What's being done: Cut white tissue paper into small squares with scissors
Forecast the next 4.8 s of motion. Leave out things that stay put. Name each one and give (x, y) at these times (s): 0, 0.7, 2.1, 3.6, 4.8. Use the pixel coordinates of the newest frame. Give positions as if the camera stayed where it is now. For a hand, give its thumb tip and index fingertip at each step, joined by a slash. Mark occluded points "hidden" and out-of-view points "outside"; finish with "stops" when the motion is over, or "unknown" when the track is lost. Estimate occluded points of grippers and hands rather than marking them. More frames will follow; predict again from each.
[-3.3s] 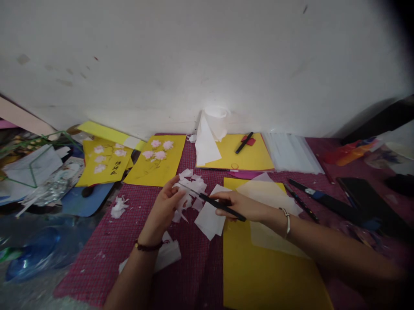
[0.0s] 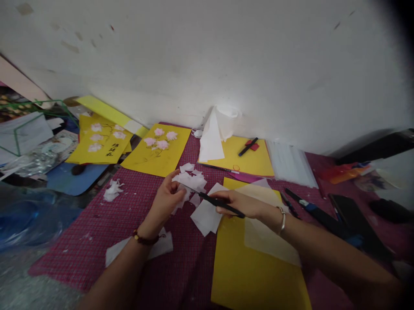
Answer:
black-handled scissors: (209, 199) (214, 191) (215, 196) (205, 197) outside
small stack of white paper: (208, 213) (208, 213) (208, 213) (208, 213) (212, 201)
left hand: (188, 189)/(181, 172) (183, 184)/(181, 186) (189, 188)/(187, 193) (179, 186)/(180, 178) (211, 211)/(209, 216)
right hand: (214, 213)/(208, 205) (221, 201)/(213, 201) (218, 208)/(212, 206) (218, 208)/(207, 206) outside/(279, 293)

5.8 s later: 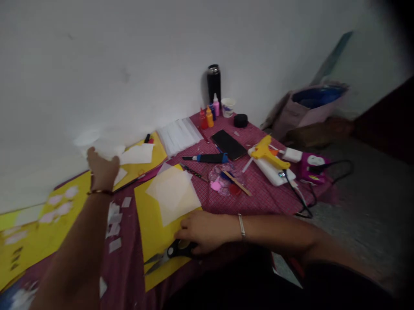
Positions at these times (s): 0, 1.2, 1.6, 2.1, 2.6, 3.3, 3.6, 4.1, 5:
black-handled scissors: (173, 251) (170, 248) (182, 147) stops
translucent white tissue sheet: (168, 186) (168, 186) (168, 186) (139, 226) (145, 266) (162, 277) (142, 296) (147, 260) (173, 268)
right hand: (191, 254)/(179, 241) (190, 245)/(173, 232) (187, 155)/(188, 147) (184, 155)/(183, 146) (173, 287)/(145, 263) (187, 292)/(176, 299) (168, 296)/(157, 277) (157, 243)/(166, 235) (197, 267)/(187, 275)

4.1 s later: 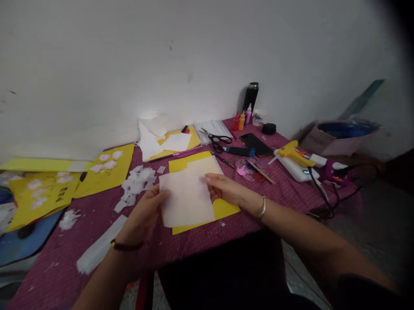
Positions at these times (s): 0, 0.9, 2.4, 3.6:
translucent white tissue sheet: (187, 198) (198, 220) (193, 214) (192, 210)
left hand: (173, 192)/(173, 187) (195, 240)/(203, 232) (177, 216)/(175, 211) (203, 235)/(204, 215)
right hand: (202, 182)/(203, 186) (221, 222)/(213, 225) (214, 210)/(206, 204) (211, 218)/(205, 216)

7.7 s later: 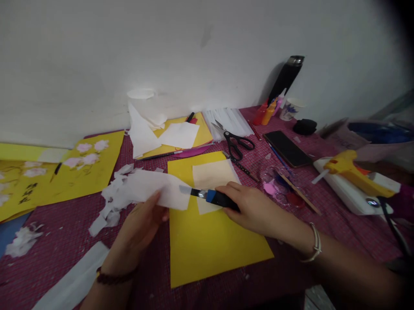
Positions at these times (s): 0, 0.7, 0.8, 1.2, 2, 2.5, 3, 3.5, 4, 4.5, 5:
translucent white tissue sheet: (157, 189) (159, 192) (160, 192) (161, 191) (159, 191) (160, 192) (150, 190) (151, 189) (154, 196) (154, 197) (160, 199)
blue and black utility knife: (214, 197) (215, 196) (214, 197) (214, 198) (210, 206) (209, 205) (212, 203) (217, 195) (216, 199) (210, 201) (210, 205)
left hand: (164, 191)/(164, 185) (158, 199)/(161, 186) (158, 200)/(161, 187) (160, 194)/(165, 183) (164, 201)/(164, 192) (163, 200)/(163, 190) (153, 194)/(149, 181) (153, 193)/(147, 185) (172, 200)/(166, 194) (170, 196)/(161, 194) (177, 198)/(169, 196)
right hand: (228, 207)/(213, 195) (229, 205)/(215, 192) (229, 206)/(214, 194) (228, 207)/(214, 194) (225, 213)/(210, 202) (222, 210)/(211, 199) (226, 208)/(213, 196) (233, 204)/(217, 190) (229, 208)/(214, 195) (224, 213)/(209, 197) (224, 217)/(208, 202)

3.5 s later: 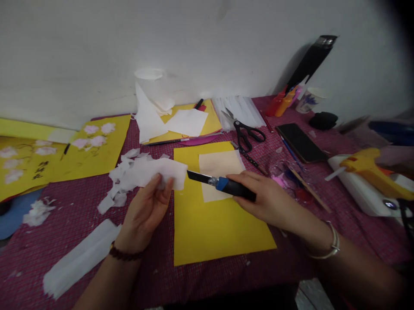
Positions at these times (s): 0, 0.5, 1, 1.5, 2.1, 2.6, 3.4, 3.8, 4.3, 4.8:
translucent white tissue sheet: (157, 173) (161, 180) (160, 181) (166, 184) (163, 180) (178, 189) (184, 189) (182, 186) (182, 187) (180, 180)
blue and black utility knife: (224, 184) (222, 188) (217, 189) (216, 193) (220, 193) (218, 192) (219, 194) (221, 189) stops
left hand: (159, 178)/(154, 169) (179, 185)/(173, 179) (176, 181)/(168, 179) (183, 184)/(175, 181) (180, 186)/(173, 180) (184, 187)/(185, 190) (194, 190)/(191, 189) (187, 187)/(186, 188) (189, 192)/(182, 185) (173, 177)/(176, 176)
right hand: (240, 194)/(224, 179) (236, 198)/(221, 183) (230, 202)/(216, 185) (229, 206)/(215, 190) (235, 204)/(220, 190) (234, 203)/(219, 189) (235, 205)/(219, 191) (237, 202)/(221, 189) stops

